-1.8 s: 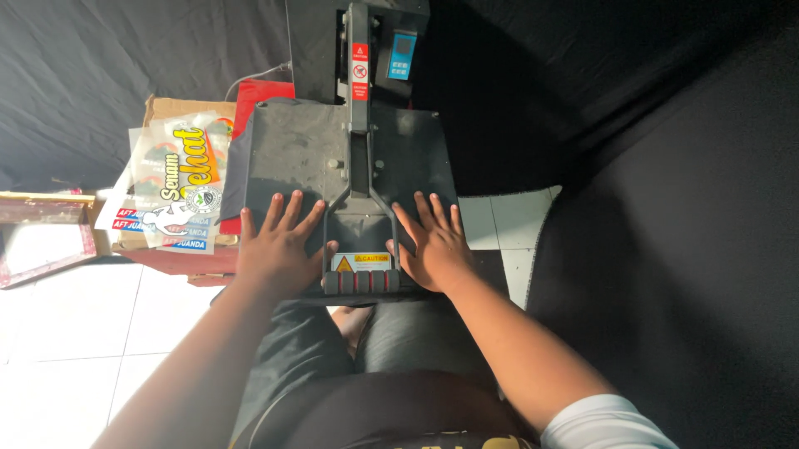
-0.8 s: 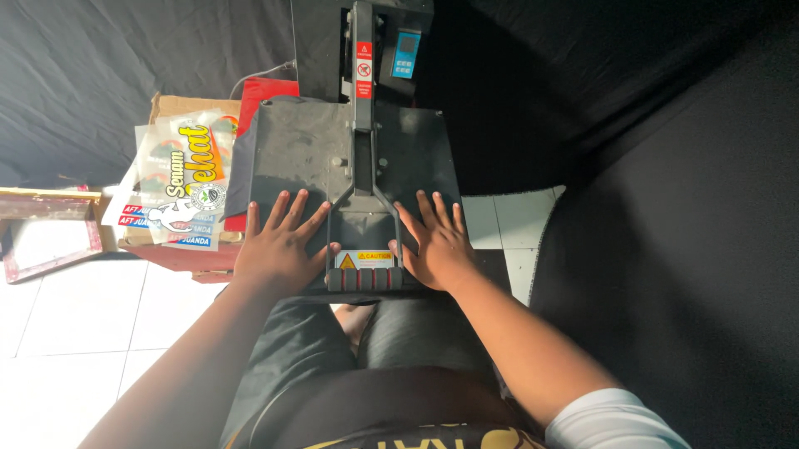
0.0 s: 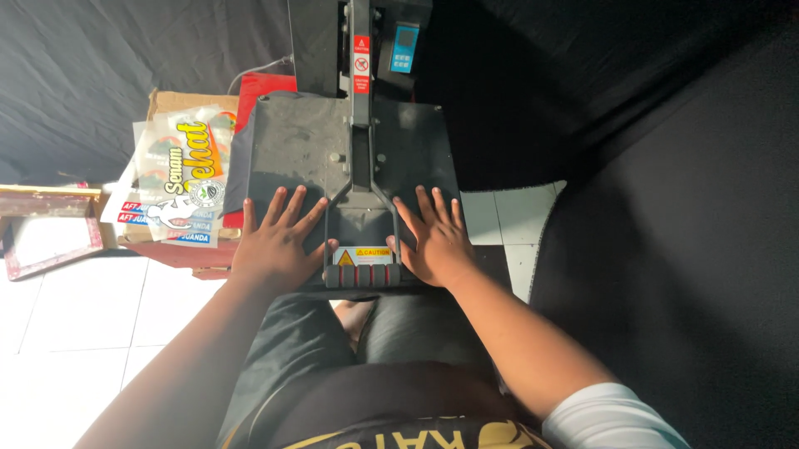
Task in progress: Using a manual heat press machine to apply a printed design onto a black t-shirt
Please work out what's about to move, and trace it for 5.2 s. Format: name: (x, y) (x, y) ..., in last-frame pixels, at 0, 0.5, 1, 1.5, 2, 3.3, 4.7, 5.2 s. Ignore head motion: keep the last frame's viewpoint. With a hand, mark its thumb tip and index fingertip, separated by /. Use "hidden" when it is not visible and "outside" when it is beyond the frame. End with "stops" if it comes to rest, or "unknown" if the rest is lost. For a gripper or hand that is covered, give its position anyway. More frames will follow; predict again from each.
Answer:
left hand: (334, 244)/(324, 200) (334, 243)/(322, 198) (333, 244)/(320, 196) (334, 244)/(325, 204) (332, 246)/(325, 207) (356, 293)/(354, 231) (322, 239)/(303, 200) (322, 238)/(303, 199)
right hand: (392, 242)/(398, 200) (399, 241)/(403, 193) (398, 239)/(406, 191) (396, 242)/(397, 202) (403, 242)/(398, 209) (383, 260)/(367, 234) (403, 239)/(416, 190) (397, 241)/(399, 202)

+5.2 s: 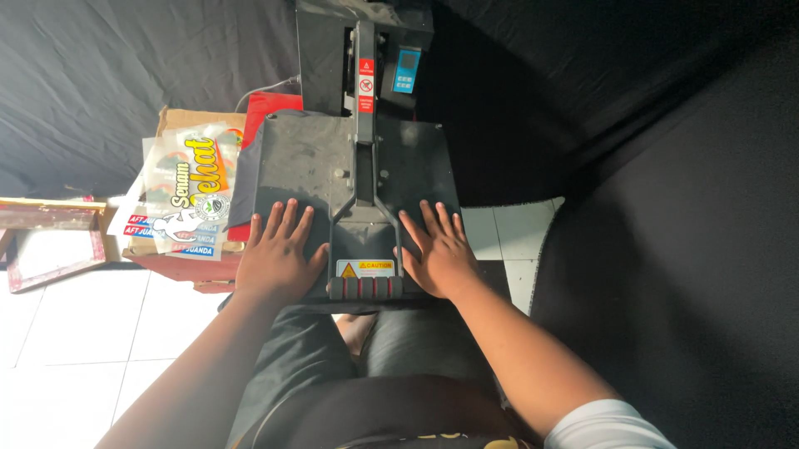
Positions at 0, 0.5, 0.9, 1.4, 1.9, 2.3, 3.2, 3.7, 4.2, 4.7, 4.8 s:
left hand: (327, 247)/(308, 210) (327, 249)/(307, 212) (327, 250)/(308, 213) (327, 250)/(308, 213) (330, 253)/(310, 215) (330, 252)/(323, 217) (330, 250)/(326, 219) (329, 251)/(324, 218) (329, 252)/(325, 218) (316, 243)/(301, 209) (304, 241)/(279, 209)
right hand: (400, 250)/(402, 212) (404, 252)/(413, 203) (401, 255)/(401, 215) (406, 254)/(408, 206) (407, 257)/(407, 213) (405, 257)/(404, 212) (403, 255)/(402, 214) (407, 248)/(423, 200) (407, 254)/(404, 217) (429, 243)/(437, 209) (440, 240)/(454, 210)

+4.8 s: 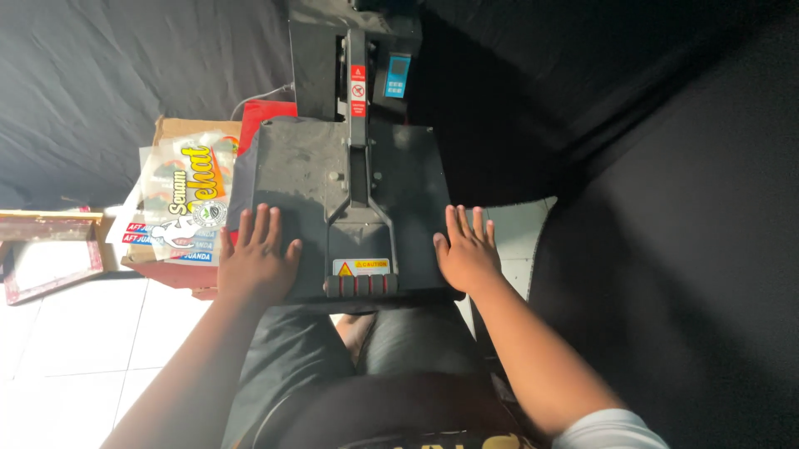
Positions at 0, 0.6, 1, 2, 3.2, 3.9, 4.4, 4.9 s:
left hand: (299, 241)/(275, 211) (337, 293)/(339, 243) (293, 272)/(281, 238) (294, 274)/(283, 239) (286, 247)/(266, 217) (340, 292)/(338, 243) (359, 313)/(362, 269) (293, 274)/(288, 231)
right hand: (433, 237)/(447, 208) (384, 283)/(378, 243) (427, 262)/(427, 230) (427, 261)/(424, 229) (443, 234)/(452, 208) (391, 281)/(386, 240) (383, 310)/(371, 272) (433, 261)/(432, 231)

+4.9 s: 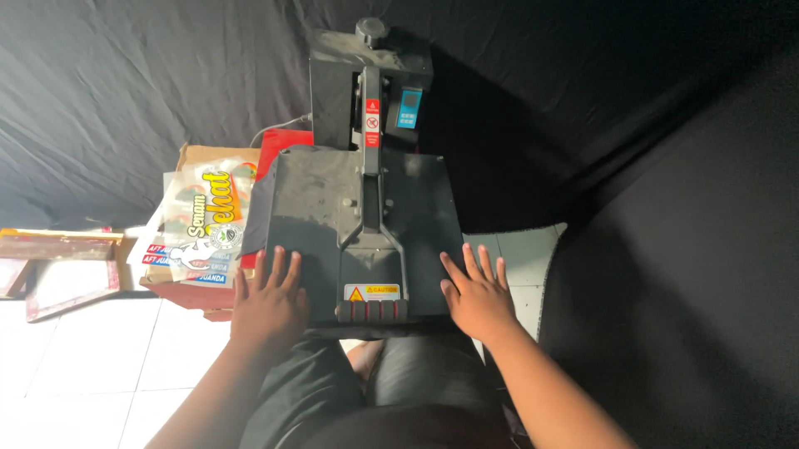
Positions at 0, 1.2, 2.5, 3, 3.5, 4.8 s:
left hand: (302, 295)/(300, 252) (345, 273)/(320, 236) (343, 282)/(321, 245) (360, 319)/(351, 278) (377, 333)/(349, 298) (263, 319)/(267, 311)
right hand: (441, 286)/(442, 256) (408, 274)/(412, 238) (411, 282)/(416, 249) (421, 293)/(422, 257) (423, 291)/(424, 257) (476, 299)/(476, 304)

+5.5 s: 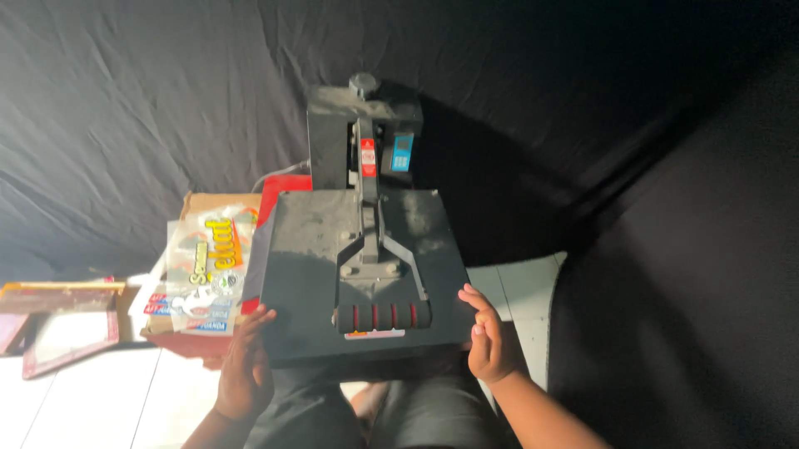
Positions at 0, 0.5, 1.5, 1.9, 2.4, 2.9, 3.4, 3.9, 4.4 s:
heat press upper platen with lever handle: (363, 264) (359, 264) (364, 195) stops
left hand: (262, 358)/(269, 329) (253, 327)/(266, 301) (263, 272)/(248, 254) (322, 334)/(311, 300) (319, 336)/(310, 303) (313, 340)/(310, 309) stops
right hand: (476, 326)/(468, 318) (492, 301)/(484, 304) (505, 245)/(493, 247) (401, 328)/(390, 295) (403, 330)/(386, 301) (399, 327)/(385, 306) stops

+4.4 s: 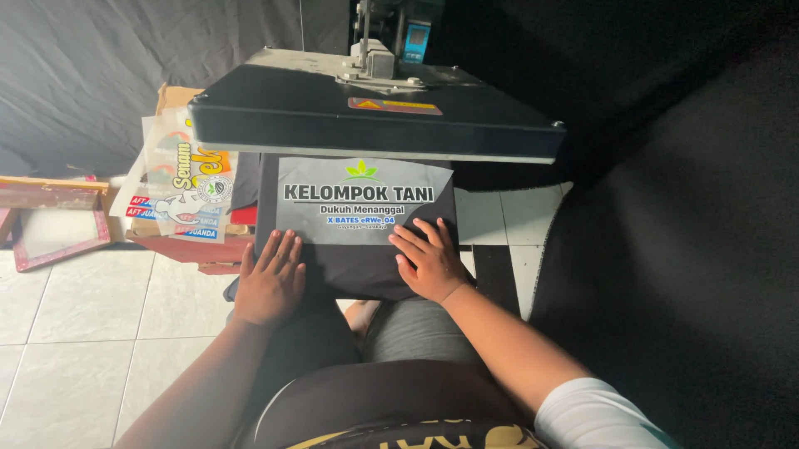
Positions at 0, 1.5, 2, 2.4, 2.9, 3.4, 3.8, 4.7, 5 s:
heat press upper platen with lever handle: (377, 95) (377, 95) (377, 95) (400, 151) (391, 136) (367, 185) (363, 183) (360, 192) (360, 192)
left hand: (302, 264)/(301, 237) (316, 300)/(308, 257) (307, 296)/(316, 262) (206, 177)/(210, 202) (235, 128)/(216, 168) (253, 250)/(238, 280) (255, 260)/(244, 288) (334, 241)/(313, 200) (335, 239)/(305, 185)
right hand: (398, 256)/(387, 237) (401, 270)/(403, 234) (440, 265)/(435, 235) (549, 170)/(544, 173) (541, 147)/(539, 174) (475, 250)/(489, 265) (470, 263)/(487, 263) (412, 243)/(414, 203) (411, 238)/(424, 189)

